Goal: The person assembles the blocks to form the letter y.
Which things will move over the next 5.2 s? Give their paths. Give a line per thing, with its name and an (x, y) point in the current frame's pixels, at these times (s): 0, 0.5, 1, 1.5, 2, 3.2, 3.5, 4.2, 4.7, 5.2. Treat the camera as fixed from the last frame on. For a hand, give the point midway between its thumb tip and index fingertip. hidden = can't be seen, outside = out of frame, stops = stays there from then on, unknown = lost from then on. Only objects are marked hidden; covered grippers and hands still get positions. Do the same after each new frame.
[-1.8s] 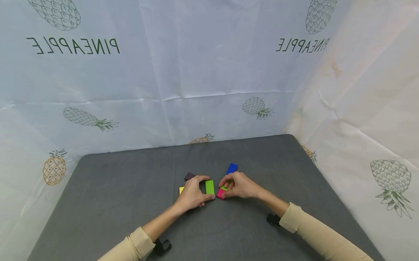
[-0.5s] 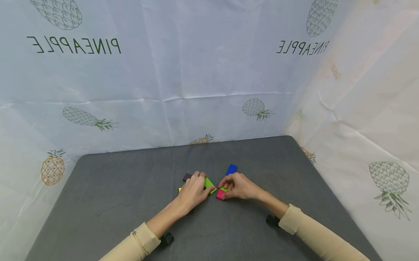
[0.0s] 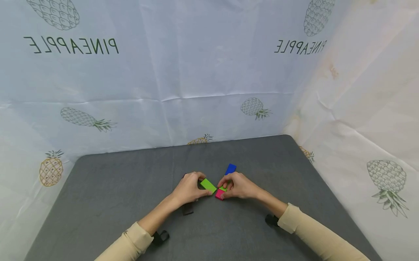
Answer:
dark purple rectangular block: (186, 177) (186, 177) (186, 177) (186, 177) (186, 177) (189, 178) (190, 178) (190, 178) (191, 178) (195, 178)
left hand: (209, 187) (209, 188) (209, 189) (209, 191) (208, 192) (186, 178) (189, 180) (190, 180) (190, 180) (194, 181)

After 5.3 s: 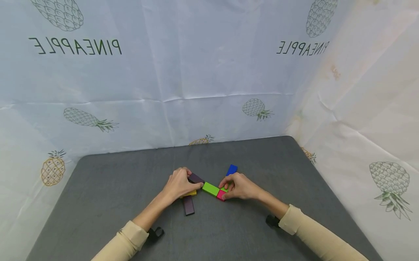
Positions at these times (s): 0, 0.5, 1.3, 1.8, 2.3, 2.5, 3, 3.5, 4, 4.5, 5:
yellow rectangular block: (191, 194) (191, 194) (191, 194) (191, 194) (191, 194) (191, 194) (188, 191) (189, 190) (189, 188) (206, 207) (212, 210)
left hand: (195, 181) (192, 181) (193, 182) (191, 185) (187, 195) (185, 196) (192, 194) (192, 194) (191, 192) (209, 212) (214, 216)

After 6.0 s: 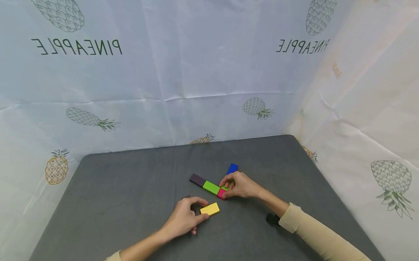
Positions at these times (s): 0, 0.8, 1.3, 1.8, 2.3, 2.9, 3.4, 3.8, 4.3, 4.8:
dark purple rectangular block: (186, 198) (186, 198) (186, 198) (186, 198) (186, 198) (186, 198) (186, 198) (186, 205) (186, 206) (191, 213)
left hand: (209, 214) (208, 219) (211, 218) (215, 216) (216, 215) (216, 215) (198, 204) (187, 207) (187, 209) (193, 217)

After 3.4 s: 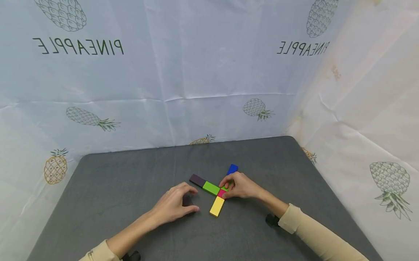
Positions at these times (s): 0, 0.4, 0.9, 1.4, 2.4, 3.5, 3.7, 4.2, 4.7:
dark purple rectangular block: (187, 202) (189, 205) (188, 206) (194, 214) (207, 226) stops
left hand: (198, 205) (187, 207) (187, 210) (193, 217) (207, 229) stops

